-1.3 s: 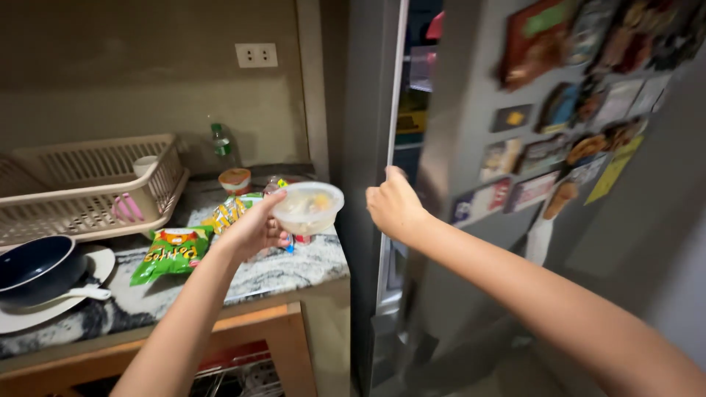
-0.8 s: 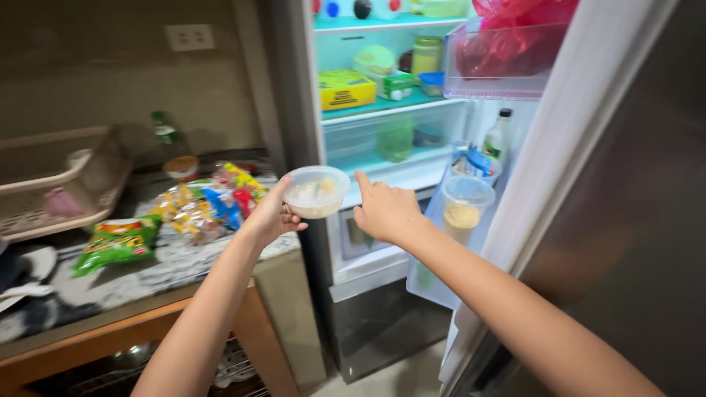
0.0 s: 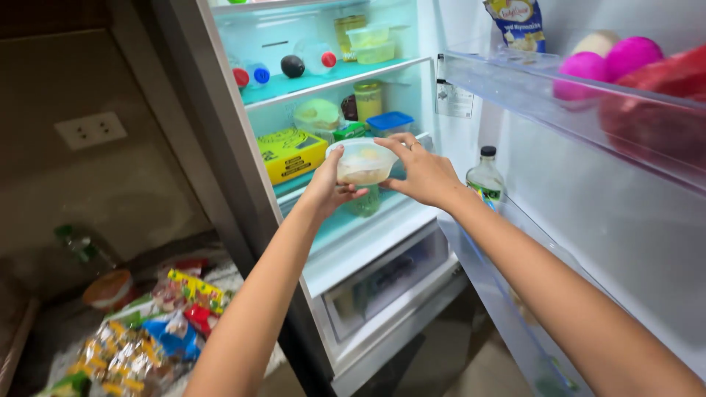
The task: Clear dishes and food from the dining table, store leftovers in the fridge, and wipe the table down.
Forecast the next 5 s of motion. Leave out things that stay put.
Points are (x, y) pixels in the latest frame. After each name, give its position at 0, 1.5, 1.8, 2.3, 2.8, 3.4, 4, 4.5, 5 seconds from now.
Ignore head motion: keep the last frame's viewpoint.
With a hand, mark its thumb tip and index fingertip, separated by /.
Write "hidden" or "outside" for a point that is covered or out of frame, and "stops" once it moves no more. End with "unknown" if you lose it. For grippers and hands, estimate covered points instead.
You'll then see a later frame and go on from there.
round clear plastic food container: (363, 162) (177, 125) (165, 127) (139, 124) (142, 105) (162, 76) (179, 85) (208, 88) (266, 55)
clear plastic bottle with red cap: (319, 57) (319, 57) (319, 57) (319, 57) (319, 57) (99, 92) (121, 115) (148, 108) (210, 70)
left hand: (338, 148)/(350, 158) (183, 145)/(147, 110) (161, 148)/(140, 124) (121, 154)/(107, 131) (107, 139)/(109, 118) (138, 97)/(112, 99) (170, 93)/(153, 99) (191, 114)/(164, 112) (256, 101)/(237, 87)
right hand: (384, 184)/(380, 141) (197, 131)/(172, 103) (186, 130)/(163, 104) (162, 128)/(123, 97) (175, 99)/(140, 78) (181, 81)/(170, 56) (198, 86)/(186, 71) (233, 77)/(211, 66) (320, 56)/(302, 42)

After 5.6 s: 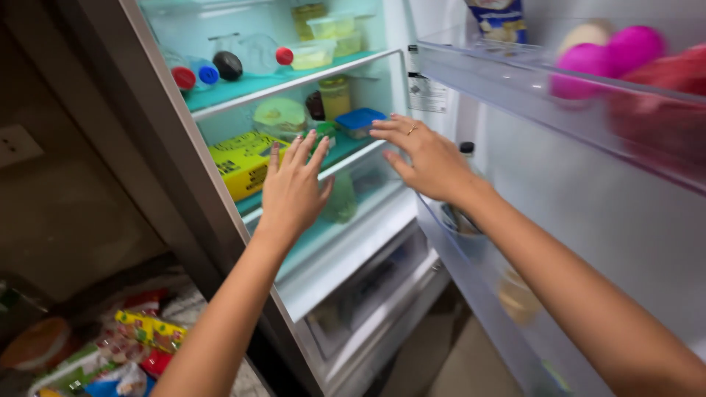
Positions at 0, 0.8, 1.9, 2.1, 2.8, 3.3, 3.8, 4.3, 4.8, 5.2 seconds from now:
left hand: (332, 177)/(324, 137) (365, 188)/(357, 148) (504, 297)/(508, 251) (570, 338)/(582, 290) unknown
right hand: (387, 156)/(374, 136) (473, 214)/(460, 180) (702, 344)/(689, 288) outside unknown

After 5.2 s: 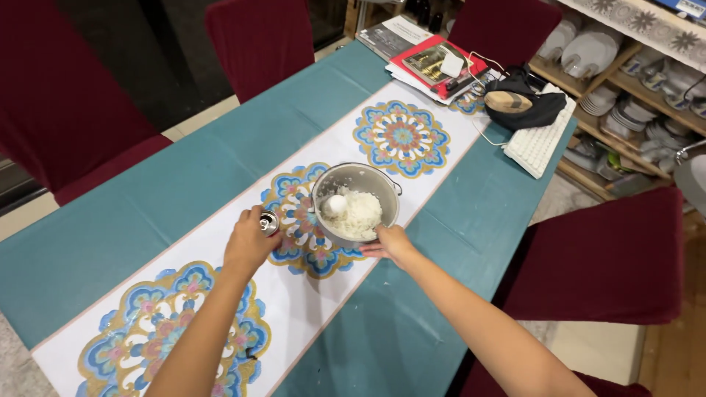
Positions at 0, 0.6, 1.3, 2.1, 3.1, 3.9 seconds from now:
red soda can: (268, 226) (398, 211) outside hidden hidden outside
metal pot of rice: (355, 204) (525, 230) hidden hidden hidden hidden
left hand: (284, 234)/(263, 207) (407, 227)/(392, 183) outside unknown
right hand: (377, 224)/(368, 235) (559, 249)/(539, 259) unknown

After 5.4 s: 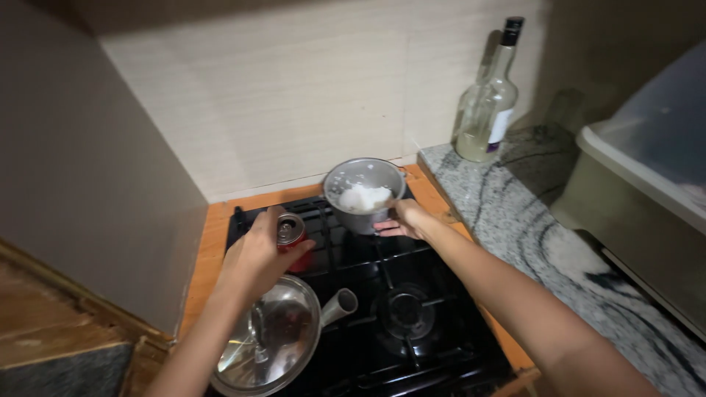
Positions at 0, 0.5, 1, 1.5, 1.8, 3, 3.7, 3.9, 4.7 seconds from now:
red soda can: (292, 241) (298, 190) (330, 179) (329, 168) (293, 147) hidden hidden hidden hidden
metal pot of rice: (364, 194) (226, 166) (226, 166) hidden hidden hidden hidden hidden hidden
yellow cleaning cloth: (585, 244) (585, 244) (585, 244) (585, 244) (585, 244) (565, 210) (534, 265) (526, 260) (502, 272)
left hand: (312, 244)/(279, 210) (315, 201)/(293, 174) (341, 192)/(333, 162) (339, 176)/(338, 135) (371, 162)/(374, 138) (447, 173)/(468, 154) (495, 191)/(520, 184) (494, 196)/(532, 173) (486, 218)/(498, 208)
right hand: (388, 201)/(384, 206) (365, 184)/(359, 189) (385, 197)/(381, 197) (417, 186)/(415, 186) (430, 192)/(428, 193) (512, 138)/(523, 144) (507, 208)/(525, 192) (507, 202)/(519, 203) (508, 217)/(516, 215)

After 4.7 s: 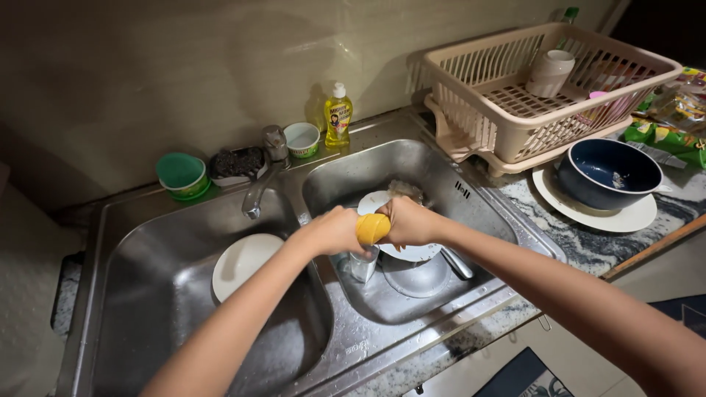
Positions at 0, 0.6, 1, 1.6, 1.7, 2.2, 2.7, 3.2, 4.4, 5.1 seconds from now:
yellow cleaning cloth: (373, 228) (366, 263) (375, 280) (394, 241) (401, 234) (420, 202) (440, 210) (519, 247) outside hidden
left hand: (367, 260)/(359, 238) (350, 264)/(348, 260) (368, 303)/(374, 297) (379, 265)/(378, 245) (381, 251)/(378, 235) (391, 179)/(390, 180) (411, 187)/(411, 186) (456, 251)/(466, 220) unknown
right hand: (378, 243)/(378, 233) (360, 288)/(380, 282) (396, 280)/(380, 253) (399, 247)/(401, 239) (397, 246)/(405, 239) (417, 228)/(425, 220) (436, 242)/(434, 232) (498, 265)/(490, 244) unknown

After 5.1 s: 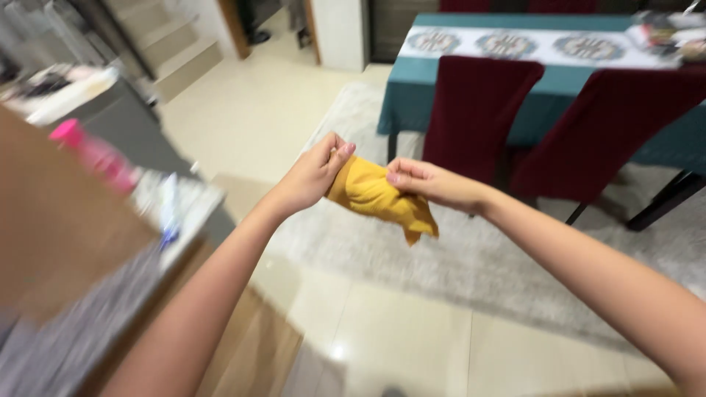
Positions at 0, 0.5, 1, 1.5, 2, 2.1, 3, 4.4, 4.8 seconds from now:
yellow cleaning cloth: (379, 196) (397, 85) (514, 33) (610, 78) (610, 90) (585, 83) (483, 72) (507, 56) (482, 61)
left hand: (352, 144)/(344, 156) (387, 50)/(381, 46) (453, 40)/(450, 37) (529, 41)/(528, 41) (542, 46)/(543, 44) (541, 46)/(542, 44) (462, 52)/(463, 47) (430, 46)/(429, 48) (429, 49)/(427, 45)
right hand: (391, 179)/(386, 186) (401, 70)/(397, 83) (518, 20)/(521, 21) (612, 70)/(628, 62) (598, 93)/(608, 81) (574, 90)/(579, 73) (489, 70)/(486, 67) (505, 55)/(505, 53) (488, 52)/(486, 56)

